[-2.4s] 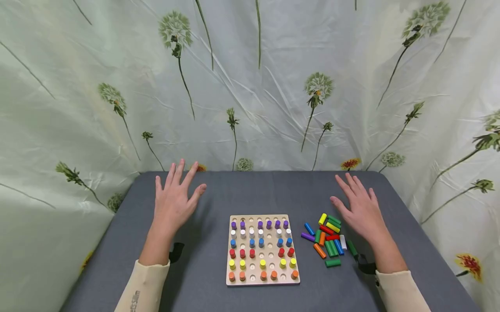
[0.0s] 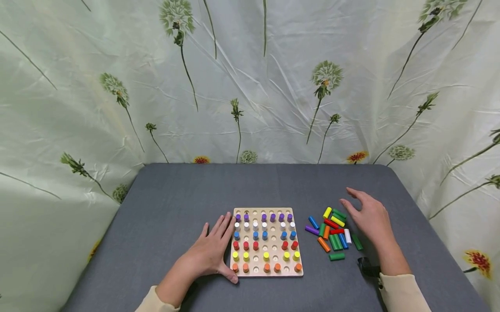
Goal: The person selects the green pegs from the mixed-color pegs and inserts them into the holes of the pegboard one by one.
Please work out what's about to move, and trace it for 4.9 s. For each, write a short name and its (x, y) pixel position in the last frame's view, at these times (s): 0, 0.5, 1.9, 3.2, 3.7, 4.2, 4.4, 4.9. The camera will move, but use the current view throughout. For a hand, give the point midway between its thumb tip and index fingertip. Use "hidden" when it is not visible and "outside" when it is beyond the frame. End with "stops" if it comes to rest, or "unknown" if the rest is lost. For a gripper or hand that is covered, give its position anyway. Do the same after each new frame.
green peg: (340, 213) (340, 213) (337, 212) (331, 200) (327, 199) (311, 199) (298, 196) (281, 191)
right hand: (345, 197) (347, 197) (336, 212) (330, 200) (326, 200) (310, 199) (296, 197) (278, 193)

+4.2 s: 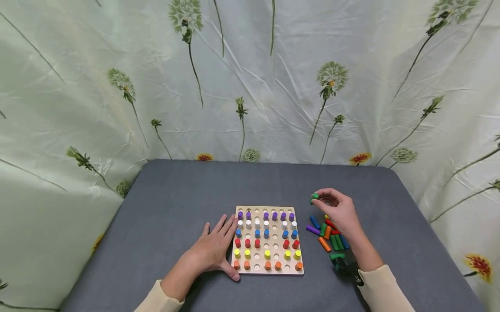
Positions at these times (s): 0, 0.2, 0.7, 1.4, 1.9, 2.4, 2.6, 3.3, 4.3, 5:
green peg: (314, 198) (301, 195) (284, 190) (250, 188) (239, 196) (238, 201) (239, 203) (240, 207) stops
right hand: (312, 199) (299, 196) (281, 192) (248, 190) (237, 198) (236, 204) (237, 206) (239, 209) (255, 185) (313, 180)

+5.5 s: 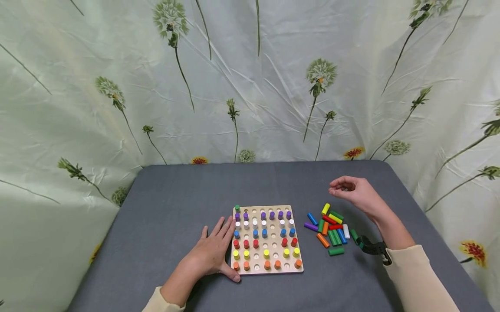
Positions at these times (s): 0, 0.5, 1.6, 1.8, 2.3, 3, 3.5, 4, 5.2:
green peg: (337, 215) (337, 215) (332, 213) (332, 213) (327, 201) (300, 194) (277, 191) (254, 192) (244, 207)
right hand: (329, 191) (335, 208) (334, 217) (334, 217) (325, 204) (299, 195) (274, 192) (252, 195) (242, 209)

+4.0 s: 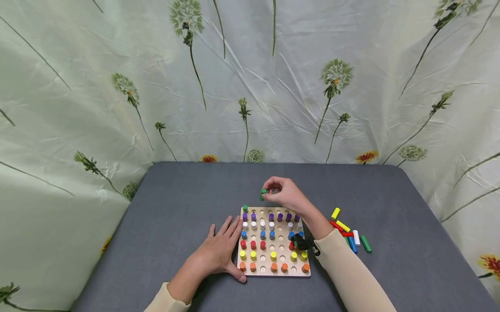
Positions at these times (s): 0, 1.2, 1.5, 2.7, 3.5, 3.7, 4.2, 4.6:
green peg: (263, 193) (253, 207) stops
right hand: (261, 195) (251, 209) (251, 210) (260, 191) (325, 193) (331, 198) (331, 215) (330, 228)

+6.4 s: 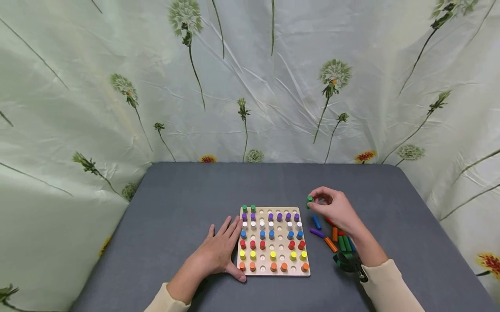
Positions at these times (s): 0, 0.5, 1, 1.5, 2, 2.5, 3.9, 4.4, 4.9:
green peg: (309, 201) (291, 193) (271, 194) (260, 203) (262, 207) stops
right hand: (308, 204) (290, 196) (269, 195) (259, 205) (261, 209) (261, 210) (297, 191) (340, 206) (342, 218)

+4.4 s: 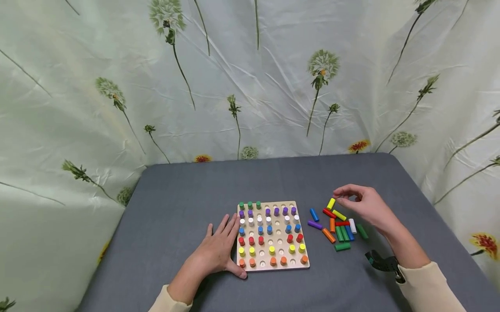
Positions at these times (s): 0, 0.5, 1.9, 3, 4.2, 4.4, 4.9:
green peg: (339, 233) (339, 233) (334, 231) (313, 198) (274, 196) (270, 199) (266, 203)
right hand: (334, 198) (337, 210) (332, 232) (311, 199) (273, 197) (269, 199) (265, 204)

